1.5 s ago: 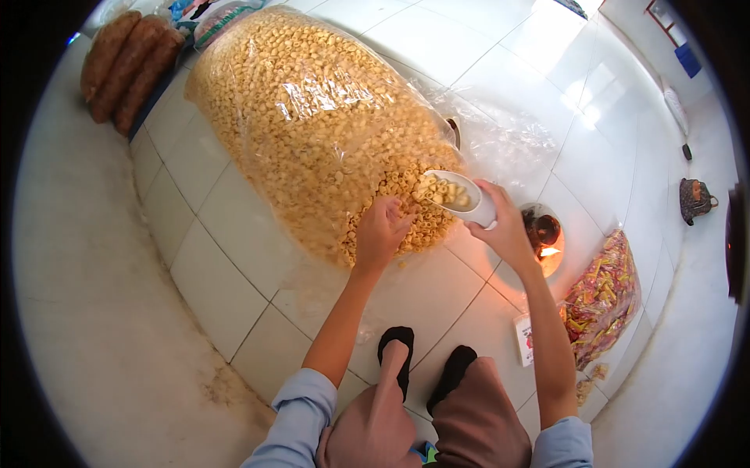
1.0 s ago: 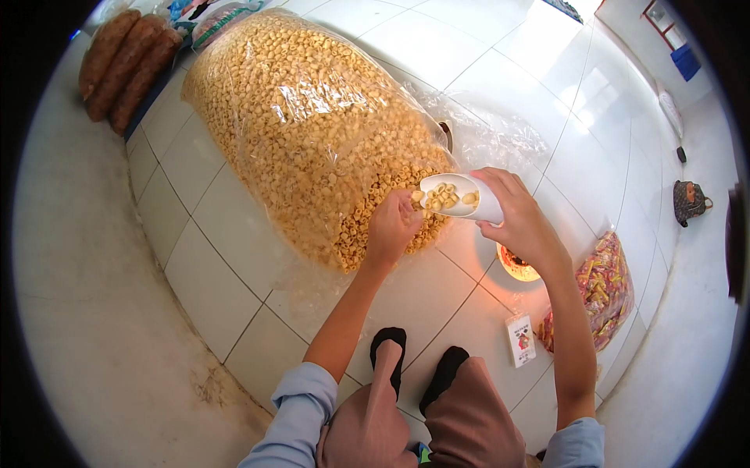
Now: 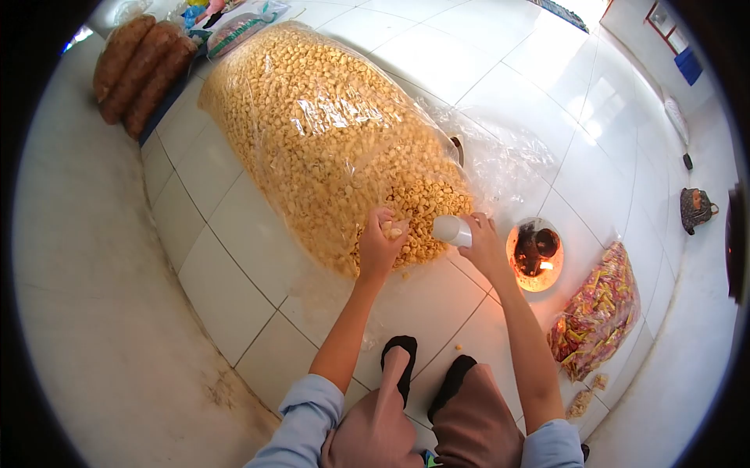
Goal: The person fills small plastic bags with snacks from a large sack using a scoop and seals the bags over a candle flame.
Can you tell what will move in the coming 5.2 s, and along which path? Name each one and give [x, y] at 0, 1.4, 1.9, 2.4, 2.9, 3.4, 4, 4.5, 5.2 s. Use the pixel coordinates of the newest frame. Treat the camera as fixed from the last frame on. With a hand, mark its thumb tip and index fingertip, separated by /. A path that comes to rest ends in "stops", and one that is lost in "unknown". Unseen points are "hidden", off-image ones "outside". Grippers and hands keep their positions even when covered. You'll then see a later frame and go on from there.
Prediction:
white plastic scoop: [452, 230] [444, 197] [438, 228] [427, 228] hidden hidden hidden hidden [422, 222]
small clear plastic snack bag: [393, 229] [412, 211] [386, 212] [403, 209] [480, 211] [500, 231] [479, 228] [423, 221] [381, 237]
left hand: [407, 225]/[389, 213] [427, 217]/[411, 197] [411, 213]/[383, 196] [426, 218]/[400, 191] [485, 203]/[484, 191] [500, 192]/[502, 186] [490, 229]/[478, 196] [436, 233]/[418, 204] [400, 241]/[381, 226]
right hand: [464, 249]/[463, 218] [476, 211]/[451, 179] [450, 244]/[450, 214] [421, 211]/[433, 187] [495, 197]/[500, 193] [509, 208]/[518, 191] [493, 201]/[501, 195] [435, 211]/[443, 189] [425, 239]/[435, 209]

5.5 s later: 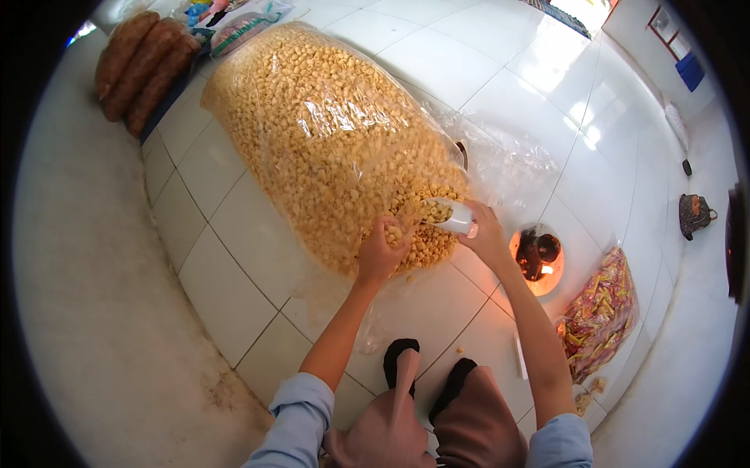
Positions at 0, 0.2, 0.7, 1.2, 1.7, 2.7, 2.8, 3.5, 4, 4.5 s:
white plastic scoop: [451, 216] [469, 196] [468, 190] [467, 188] [451, 227] [431, 228] stops
small clear plastic snack bag: [395, 234] [401, 226] [409, 216] [408, 209] [394, 208] [586, 269] [623, 291] [653, 355] [616, 351] [586, 348]
left hand: [410, 240]/[394, 225] [417, 233]/[401, 218] [425, 221]/[404, 206] [422, 218]/[402, 203] [414, 213]/[391, 201] [589, 284]/[586, 244] [618, 301]/[617, 264] [660, 335]/[660, 332] [622, 339]/[623, 333] [588, 339]/[590, 333]
right hand: [461, 235]/[467, 204] [486, 219]/[493, 179] [498, 210]/[492, 166] [490, 213]/[493, 167] [460, 244]/[471, 215] [611, 261]/[610, 249] [650, 291]/[651, 272] [666, 350]/[669, 344] [635, 349]/[636, 342] [568, 361]/[576, 363]

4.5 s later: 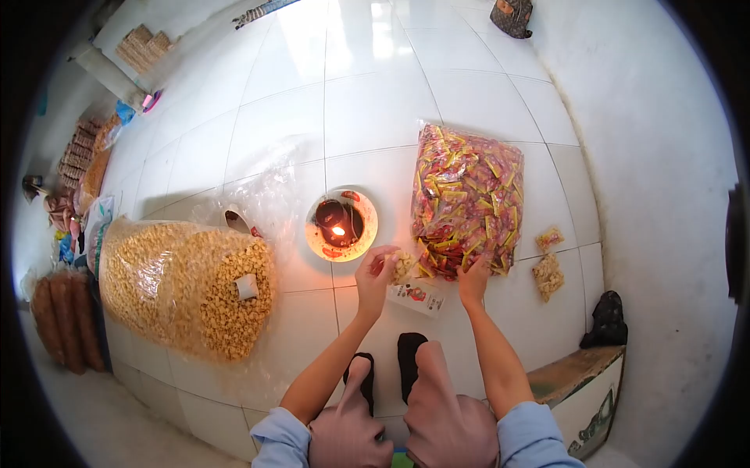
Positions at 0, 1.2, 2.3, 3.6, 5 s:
small clear plastic snack bag: [404, 266] [400, 251] [382, 250] [327, 269] [304, 261]
red and yellow seasoning sachet: hidden [418, 236] [372, 231] [312, 233] [293, 227]
left hand: [395, 257]/[394, 250] [395, 250]/[391, 235] [382, 243]/[374, 225] [322, 235]/[307, 209] [264, 219]/[271, 218]
right hand: [462, 265]/[475, 259] [432, 227]/[427, 218] [399, 226]/[386, 218] [317, 227]/[322, 224] [303, 209]/[309, 197]

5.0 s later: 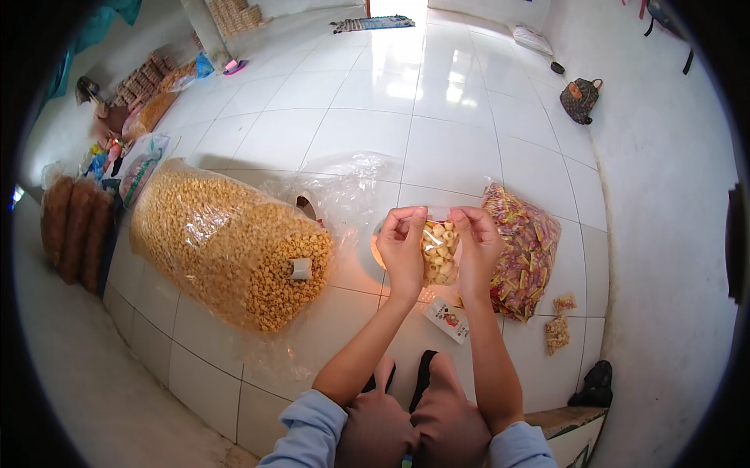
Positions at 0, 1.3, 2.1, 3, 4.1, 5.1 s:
small clear plastic snack bag: [439, 248] [436, 242] [445, 232] [445, 248] [434, 261] [416, 307]
left hand: [422, 209]/[422, 211] [420, 204]/[421, 210] [423, 205]/[420, 192] [423, 214]/[418, 203] [426, 231]/[423, 227] [401, 286]/[401, 287]
right hand: [456, 213]/[456, 207] [460, 212]/[458, 208] [477, 209]/[477, 204] [479, 215]/[483, 208] [454, 225]/[461, 212] [422, 281]/[419, 281]

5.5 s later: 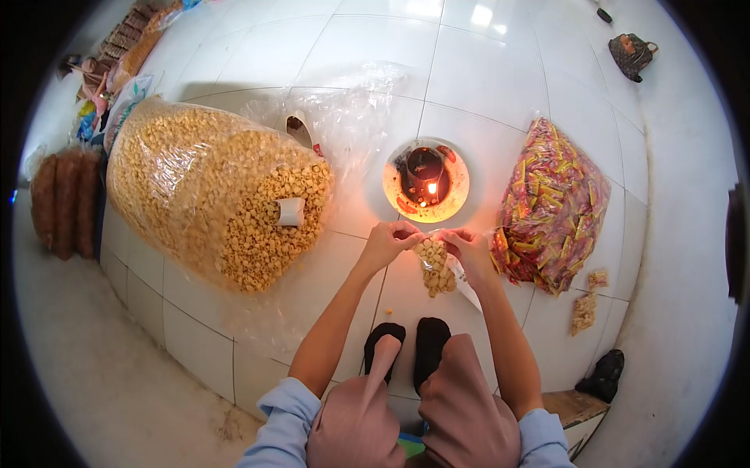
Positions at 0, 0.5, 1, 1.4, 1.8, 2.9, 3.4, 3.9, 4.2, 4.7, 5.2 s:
small clear plastic snack bag: [436, 264] [439, 235] [435, 226] [437, 223] [439, 220] [446, 252] [445, 248] [431, 238] [433, 228] [433, 223] [441, 221]
left hand: [419, 235]/[419, 237] [421, 214]/[417, 217] [412, 206]/[413, 211] [413, 204]/[414, 207] [416, 203]/[418, 204] [437, 232]/[434, 232] [429, 224]/[427, 224] [416, 214]/[416, 215] [412, 202]/[414, 203] [409, 199]/[412, 201] [417, 198]/[419, 198]
right hand: [447, 231]/[441, 231] [442, 207]/[441, 207] [438, 201]/[436, 199] [440, 196]/[457, 193] [444, 192]/[462, 191] [479, 218]/[470, 214] [451, 220]/[447, 219] [443, 211]/[441, 212] [445, 200]/[443, 199] [442, 195]/[441, 195] [452, 193]/[450, 194]

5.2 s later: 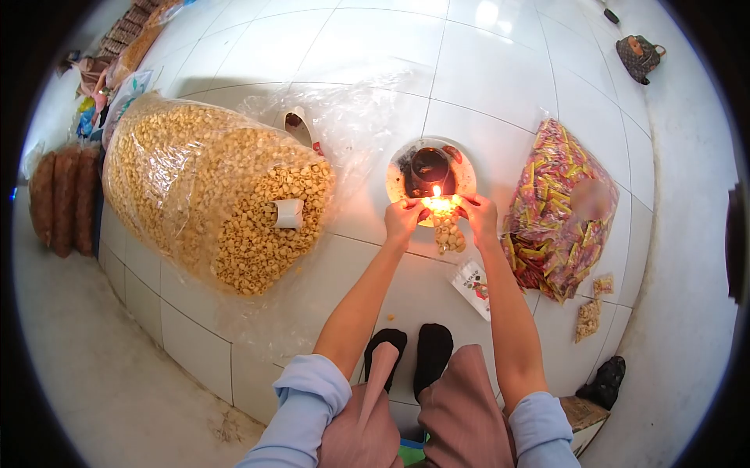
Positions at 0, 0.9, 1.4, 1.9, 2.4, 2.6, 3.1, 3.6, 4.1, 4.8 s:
small clear plastic snack bag: [446, 226] [440, 247] [441, 238] [438, 228] [446, 228] [448, 227] [441, 228] [446, 250] [451, 260] [496, 290]
left hand: [422, 201]/[424, 201] [426, 220]/[424, 221] [421, 212]/[419, 208] [415, 203]/[398, 202] [426, 202]/[408, 202] [430, 203]/[411, 202] [420, 205]/[404, 202] [412, 219]/[407, 226] [425, 227]/[422, 224] [511, 272]/[508, 255]
right hand: [459, 197]/[457, 197] [460, 217]/[454, 215] [454, 210]/[452, 210] [452, 200]/[449, 201] [461, 200]/[459, 200] [464, 200]/[461, 200] [456, 200]/[454, 200] [463, 219]/[462, 218] [471, 229]/[470, 225] [537, 250]/[531, 249]

